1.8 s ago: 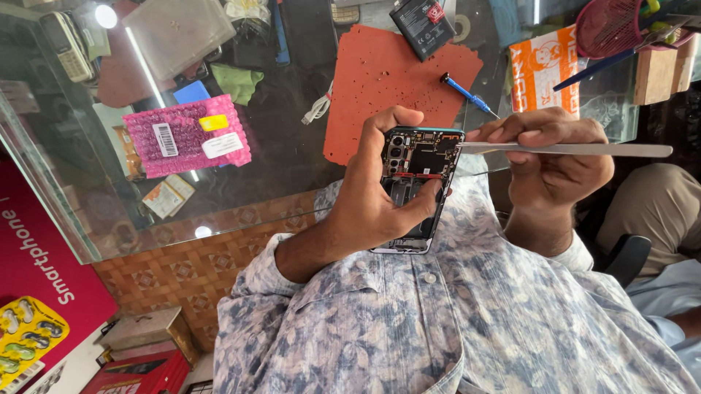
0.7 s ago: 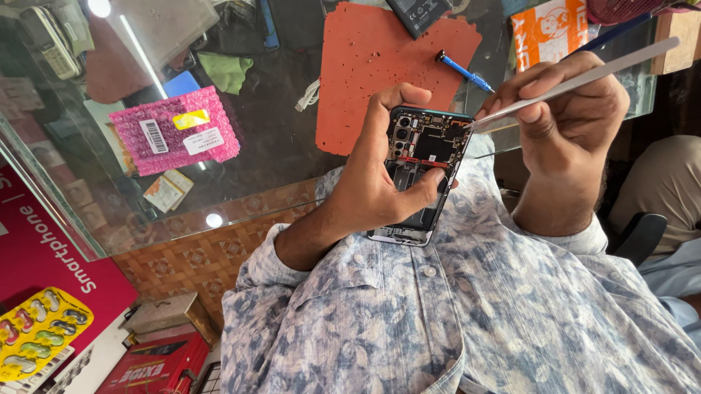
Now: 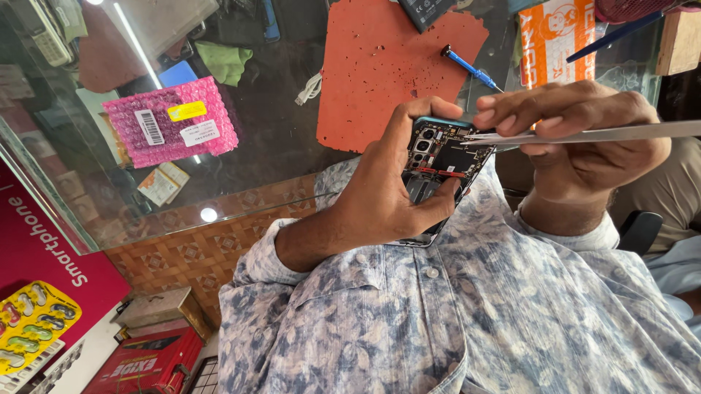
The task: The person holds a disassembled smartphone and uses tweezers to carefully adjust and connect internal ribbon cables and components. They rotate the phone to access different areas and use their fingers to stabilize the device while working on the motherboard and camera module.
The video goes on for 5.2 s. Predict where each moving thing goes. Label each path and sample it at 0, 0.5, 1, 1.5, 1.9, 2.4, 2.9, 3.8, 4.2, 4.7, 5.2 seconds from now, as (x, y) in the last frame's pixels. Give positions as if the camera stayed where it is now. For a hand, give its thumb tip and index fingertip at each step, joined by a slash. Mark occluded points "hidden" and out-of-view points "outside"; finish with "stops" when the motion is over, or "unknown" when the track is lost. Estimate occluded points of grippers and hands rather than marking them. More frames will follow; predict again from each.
disassembled smartphone: (440, 182) (443, 181) (433, 176) (437, 182) (442, 175) (441, 155) (437, 163) (441, 158) (444, 172) stops
long metal tweezers: (586, 136) (590, 132) (574, 138) (553, 176) (588, 185) (534, 175) (558, 152) (536, 165) (552, 122) (553, 157) (549, 159)
left hand: (457, 190)/(450, 113) (460, 187)/(451, 113) (457, 177)/(444, 89) (457, 182)/(442, 97) (453, 174)/(437, 99) (454, 157)/(432, 96) (454, 159)/(432, 96) (454, 160)/(430, 97) (463, 173)/(446, 105) (458, 178)/(440, 109) (457, 176)/(441, 109)
right hand: (530, 136)/(539, 122) (585, 128)/(602, 109) (524, 124)/(554, 113) (506, 149)/(536, 142) (543, 157)/(584, 146) (486, 136)/(514, 143) (518, 121)/(534, 128) (484, 129)/(509, 135) (522, 97)/(548, 117) (530, 130)/(553, 130) (514, 131)/(538, 128)

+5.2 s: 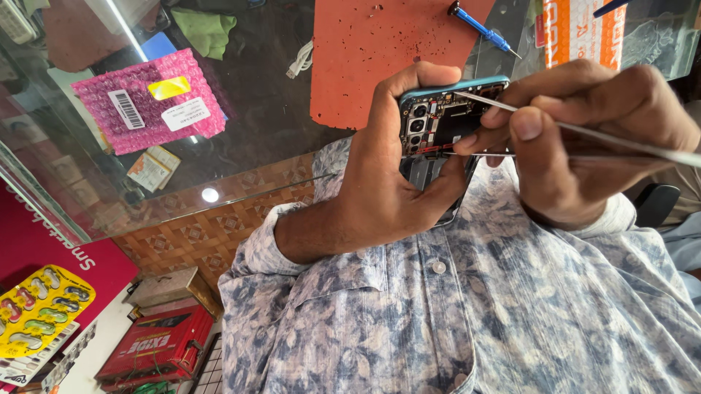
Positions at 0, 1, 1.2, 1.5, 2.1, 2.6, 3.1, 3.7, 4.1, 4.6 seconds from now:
disassembled smartphone: (445, 153) (452, 165) (450, 166) (441, 159) (440, 149) (439, 144) (431, 161) (358, 46) (346, 36) (351, 65)
long metal tweezers: (578, 136) (589, 107) (617, 93) (649, 55) (629, 58) (630, 41) (541, 87) (481, 79) (577, 120) (589, 178)
left hand: (463, 158)/(442, 77) (477, 170)/(462, 82) (474, 166)/(454, 64) (468, 153)/(438, 60) (467, 149)/(436, 42) (464, 146)/(427, 56) (377, 126)/(455, 102) (380, 71)/(371, 17) (358, 63)/(365, 9) (379, 93)/(381, 56)
right hand: (534, 102)/(565, 96) (573, 78)/(589, 80) (631, 71)/(608, 64) (685, 58)/(634, 56) (664, 58)/(629, 54) (646, 38)/(633, 19) (481, 114)/(494, 74) (447, 66)/(460, 51) (502, 105)/(524, 93) (503, 173)/(563, 158)

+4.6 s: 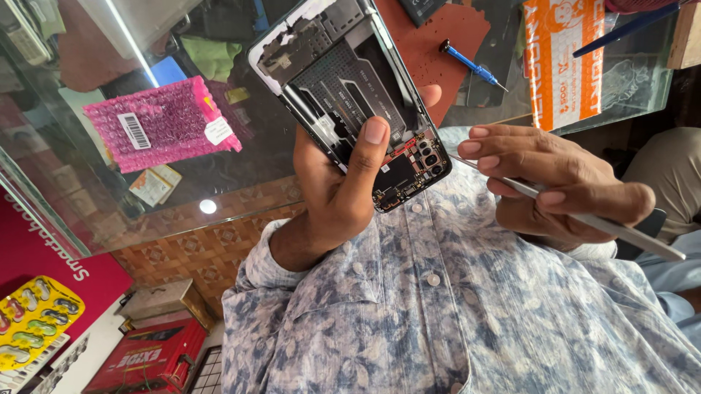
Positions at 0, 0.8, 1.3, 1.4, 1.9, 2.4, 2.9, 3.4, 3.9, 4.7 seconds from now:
disassembled smartphone: (353, 101) (364, 101) (361, 106) (362, 107) (372, 111) (371, 118) (382, 116) (401, 117) stops
long metal tweezers: (564, 206) (493, 233) (564, 173) (566, 162) (571, 179) (569, 216) (571, 176) (570, 160) (569, 162) (572, 169)
left hand: (377, 126)/(380, 93) (388, 136)/(404, 110) (378, 126)/(395, 108) (381, 127)/(401, 110) (384, 124)/(411, 106) (381, 129)/(409, 112) (387, 128)/(413, 108) (403, 125)/(430, 108) (400, 129)/(422, 109) (404, 129)/(428, 115)
right hand: (490, 198)/(540, 188) (455, 192)/(474, 192) (502, 149)/(548, 146) (500, 155)/(556, 146) (509, 165)/(563, 155) (510, 219)/(548, 205) (522, 165)/(572, 152) (522, 172)/(561, 141) (517, 175)/(561, 148) (523, 184)/(560, 150)

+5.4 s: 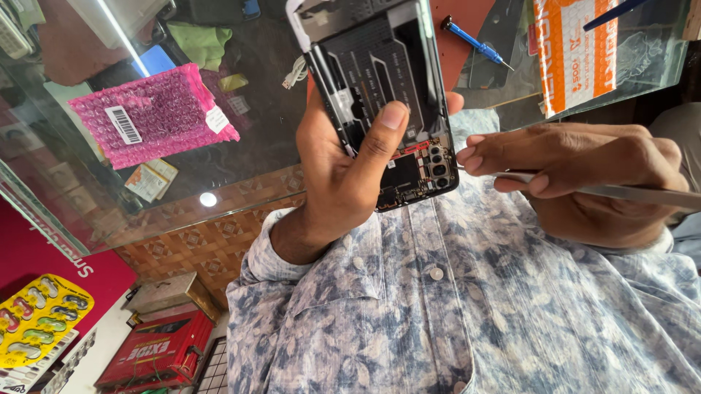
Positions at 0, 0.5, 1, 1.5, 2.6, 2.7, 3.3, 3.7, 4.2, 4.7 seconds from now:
disassembled smartphone: (379, 96) (382, 95) (386, 90) (394, 93) (394, 80) (393, 80) (389, 78) (390, 76) (384, 72) (373, 76)
long metal tweezers: (586, 187) (582, 196) (577, 129) (580, 137) (575, 132) (574, 133) (579, 126) (582, 130) (584, 144) (573, 226)
left hand: (395, 110)/(396, 78) (397, 104)/(392, 72) (395, 100)/(416, 86) (422, 145)/(428, 75) (417, 120)/(417, 71) (417, 121)/(417, 72) (413, 124)/(424, 79) (414, 122)/(428, 71) (412, 119)/(431, 86) (409, 127)/(427, 98)
right hand: (523, 196)/(537, 175) (498, 166)/(527, 172) (511, 153)/(557, 124) (510, 141)/(563, 119) (512, 137)/(558, 118) (509, 140)/(555, 120) (515, 144)/(562, 115) (518, 140)/(563, 115) (520, 151)/(559, 129) (488, 222)/(538, 207)

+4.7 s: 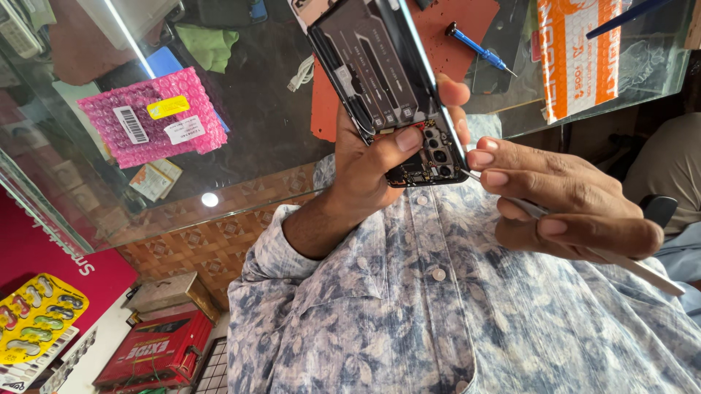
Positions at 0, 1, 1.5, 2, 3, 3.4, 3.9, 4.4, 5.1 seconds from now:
disassembled smartphone: (381, 79) (347, 89) (361, 58) (371, 71) (464, 165) (480, 160) (481, 166) (468, 158) (482, 161)
long metal tweezers: (575, 233) (592, 195) (559, 18) (530, 5) outside stops
left hand: (415, 130)/(433, 102) (377, 91)/(392, 102) (411, 90)/(405, 56) (361, 118)/(410, 88) (491, 237)/(445, 201) (495, 227)/(452, 162) (489, 232)/(443, 170) (425, 161)/(477, 138) (488, 227)/(439, 162)
right hand: (491, 226)/(541, 214) (534, 155)/(570, 151) (552, 40)/(560, 26) (537, 17)/outside (598, 113)/(558, 122) (612, 92)/(572, 109) (608, 90)/(570, 110) (596, 83)/(556, 110) (611, 88)/(567, 117)

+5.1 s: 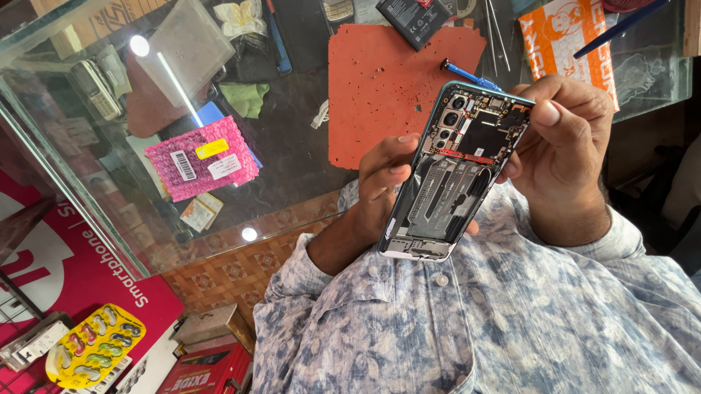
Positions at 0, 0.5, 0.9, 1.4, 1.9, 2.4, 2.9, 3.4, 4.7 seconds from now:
disassembled smartphone: (453, 171) (453, 165) (463, 174) (452, 172) (450, 173) (452, 182) (455, 180) (436, 161) (410, 155)
left hand: (474, 233)/(409, 171) (467, 224)/(407, 166) (403, 153)/(399, 137) (446, 164)/(420, 91) (433, 142)/(418, 93) (430, 149)/(418, 98) (433, 157)/(415, 104) (433, 124)/(442, 102) (393, 117)/(390, 71)
right hand: (549, 103)/(522, 130) (550, 100)/(523, 120) (555, 102)/(526, 131) (532, 114)/(508, 134) (534, 102)/(510, 129) (530, 98)/(505, 133) (534, 101)/(506, 132) (495, 98)/(481, 117) (549, 32)/(554, 24)

